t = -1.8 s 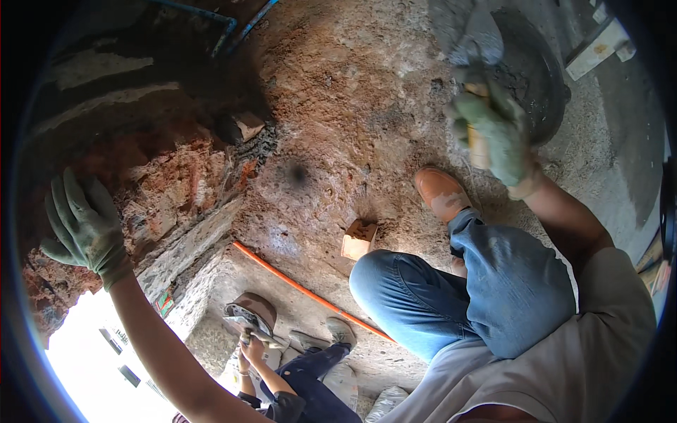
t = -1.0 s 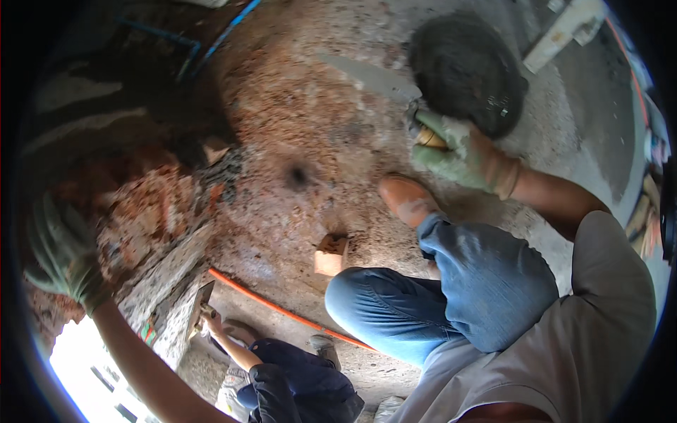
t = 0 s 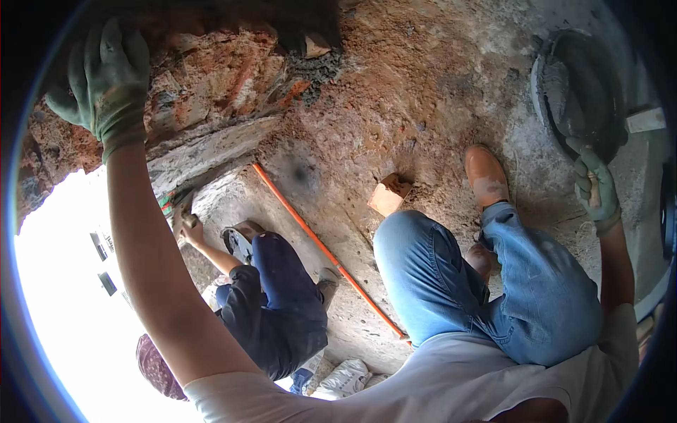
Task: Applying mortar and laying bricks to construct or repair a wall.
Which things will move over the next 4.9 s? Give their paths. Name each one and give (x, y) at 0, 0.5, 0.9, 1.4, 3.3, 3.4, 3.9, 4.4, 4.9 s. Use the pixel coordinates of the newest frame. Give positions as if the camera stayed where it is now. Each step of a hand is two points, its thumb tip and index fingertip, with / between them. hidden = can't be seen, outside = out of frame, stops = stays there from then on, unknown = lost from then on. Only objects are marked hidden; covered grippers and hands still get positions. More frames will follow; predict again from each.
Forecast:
steel trowel with wooden handle: (571, 132) (561, 92) (295, 71) (320, 52) (603, 125) (584, 140) (600, 137) (587, 119) (609, 103)
left hand: (130, 34)/(119, 22) (123, 41)/(113, 27) (122, 40)/(115, 26) (118, 45)/(110, 28) unknown
right hand: (583, 153)/(568, 143) (553, 121)/(537, 105) (289, 107)/(292, 99) (321, 100)/(327, 99) (621, 171)/(621, 167) (612, 173)/(608, 171) (622, 176)/(624, 173) (597, 150)/(597, 150) (624, 133)/(625, 134)

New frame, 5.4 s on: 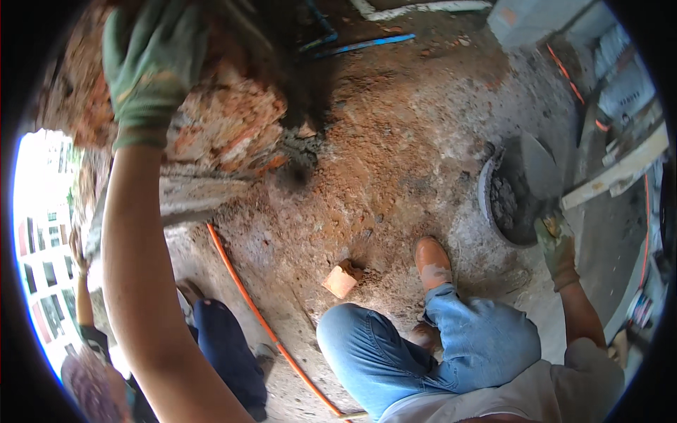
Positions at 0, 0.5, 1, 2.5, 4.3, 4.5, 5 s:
steel trowel with wooden handle: (544, 188) (337, 85) (302, 65) (517, 215) (291, 128) (329, 125) (333, 111)
left hand: (194, 28)/(190, 8) (197, 19)/outside (213, 32)/(204, 1) unknown
right hand: (537, 225)/(542, 221) (321, 125)/(322, 128) (287, 99)/(293, 96) (520, 242)/(524, 241) (298, 179)/(301, 180) (325, 171)/(331, 170) (317, 138)/(317, 139)

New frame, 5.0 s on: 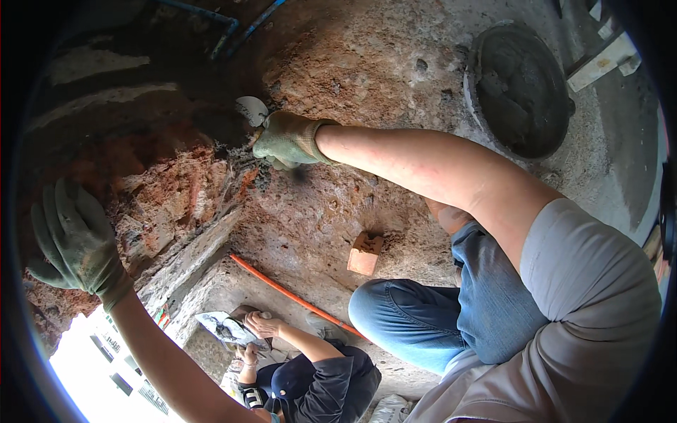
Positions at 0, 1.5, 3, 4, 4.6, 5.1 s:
steel trowel with wooden handle: (256, 114) (534, 142) (234, 127) (265, 118) (333, 83) (542, 105)
left hand: (69, 193)/(60, 179) (70, 194)/(58, 178) (69, 201)/(58, 183) (69, 202)/(65, 193) (78, 183)/(69, 170) (84, 163)/(75, 150)
right hand: (255, 153)/(259, 150) (554, 175)/(558, 163) (245, 176)/(251, 174) (294, 151)/(296, 148) (389, 132)/(366, 112) (570, 149)/(569, 134)

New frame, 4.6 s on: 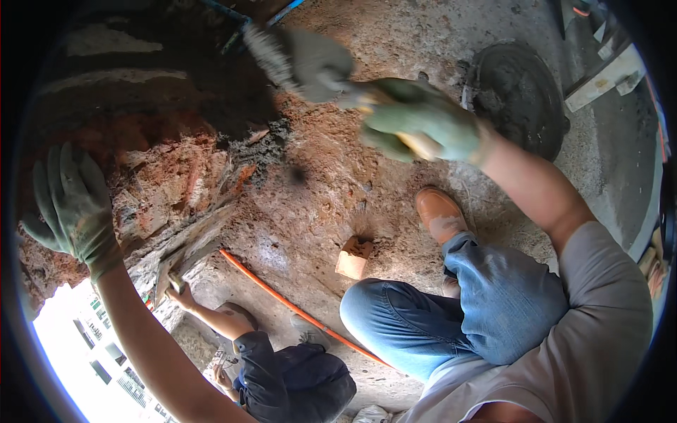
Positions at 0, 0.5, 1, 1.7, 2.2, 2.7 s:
steel trowel with wooden handle: (333, 82) (536, 121) (546, 143) (538, 142) (532, 131) (532, 142)
orange perforated half brick: (353, 258) (353, 258) (353, 258) (355, 258) (396, 245) (417, 251)
left hand: (73, 157)/(66, 142) (81, 138)/(75, 124) (335, 235)/(304, 218) (357, 255)/(342, 247) (405, 246)/(380, 252) (577, 363)/(574, 363)
right hand: (384, 133)/(362, 114) (561, 164)/(561, 150) (573, 158)/(573, 157) (560, 167)/(563, 163) (546, 136)/(549, 130) (560, 126)/(556, 116)

